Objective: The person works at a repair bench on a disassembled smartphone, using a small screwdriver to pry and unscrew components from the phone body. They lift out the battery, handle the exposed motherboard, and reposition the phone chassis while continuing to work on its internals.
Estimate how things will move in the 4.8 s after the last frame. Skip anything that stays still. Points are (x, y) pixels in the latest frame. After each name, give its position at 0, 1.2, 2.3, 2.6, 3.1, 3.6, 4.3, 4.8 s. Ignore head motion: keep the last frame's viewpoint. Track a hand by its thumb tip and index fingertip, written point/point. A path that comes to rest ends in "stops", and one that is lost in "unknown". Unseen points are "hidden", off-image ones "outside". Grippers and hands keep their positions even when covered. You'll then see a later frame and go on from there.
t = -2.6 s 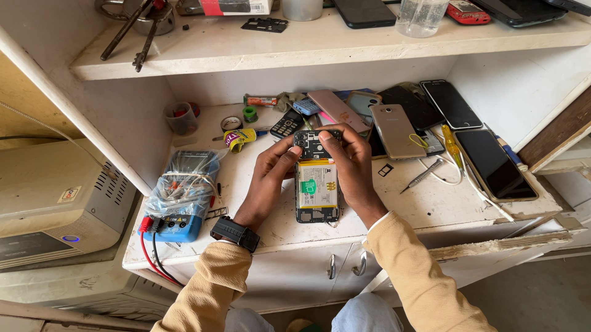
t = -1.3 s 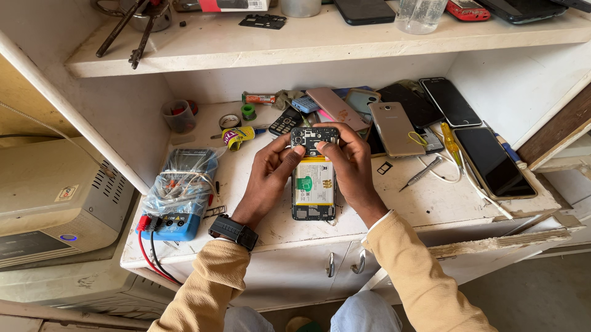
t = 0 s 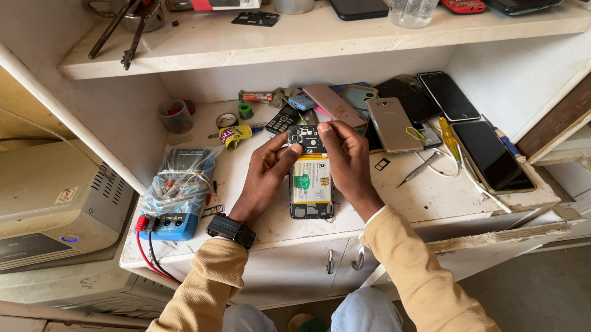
opened smartphone with yellow-edged battery: (310, 173) (299, 182) (294, 181) (294, 179) (295, 176) (296, 177) (300, 172) (282, 166)
black motherboard cover plate: (307, 139) (301, 145) (297, 148) (298, 146) (297, 147) (297, 150) (328, 123) (320, 143)
left hand: (298, 148)/(308, 137) (280, 138)/(288, 155) (279, 135)/(288, 151) (278, 131)/(288, 148) (259, 119)/(279, 143) (267, 116)/(284, 140) (287, 140)/(290, 148) (261, 127)/(265, 138)
right hand: (323, 127)/(317, 142) (293, 153)/(296, 141) (290, 154)/(297, 140) (288, 154)/(298, 133) (288, 160)/(303, 124) (298, 153)/(298, 126) (333, 117)/(325, 115) (339, 123)/(330, 120)

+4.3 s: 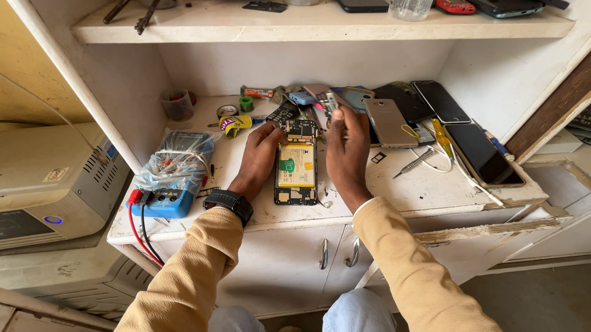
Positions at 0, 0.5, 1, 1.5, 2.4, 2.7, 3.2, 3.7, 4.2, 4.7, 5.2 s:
opened smartphone with yellow-edged battery: (296, 163) (280, 155) (276, 154) (271, 154) (273, 156) (274, 157) (276, 159) (280, 158) (286, 164) (300, 175) (300, 176)
black motherboard cover plate: (330, 104) (321, 125) (313, 144) (353, 109) (327, 174) stops
small silver screwdriver: (413, 163) (413, 163) (413, 163) (413, 163) (413, 163) (404, 168) (362, 116) (325, 94) (335, 101) (320, 114) (312, 118)
left hand: (286, 131)/(288, 139) (261, 115)/(265, 126) (254, 115)/(262, 119) (245, 109)/(253, 124) (252, 114)/(258, 125) (254, 114)/(259, 125) (255, 118)/(260, 115) (274, 117)/(264, 113) (270, 142)/(262, 134) (286, 156)/(270, 143) (285, 158)/(270, 143)
right hand: (333, 109)/(324, 109) (338, 116)/(328, 114) (327, 128)/(318, 137) (357, 111)/(348, 111) (354, 176)/(344, 157) (416, 171)/(406, 162) (369, 120)/(363, 114) (321, 77)/(314, 89) (326, 95)/(324, 103) (311, 115)/(303, 123) (302, 119)/(297, 129)

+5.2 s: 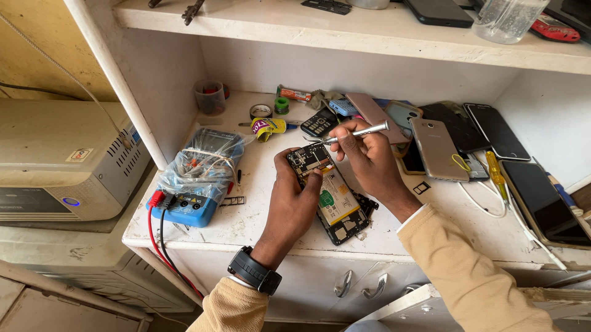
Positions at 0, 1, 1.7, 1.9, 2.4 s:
small silver screwdriver: (354, 135) (354, 126) (378, 112) (379, 159) (379, 162)
right hand: (340, 133)/(332, 141) (332, 141)/(350, 114) (356, 134)/(362, 114) (371, 166)/(371, 156) (381, 173)/(383, 157)

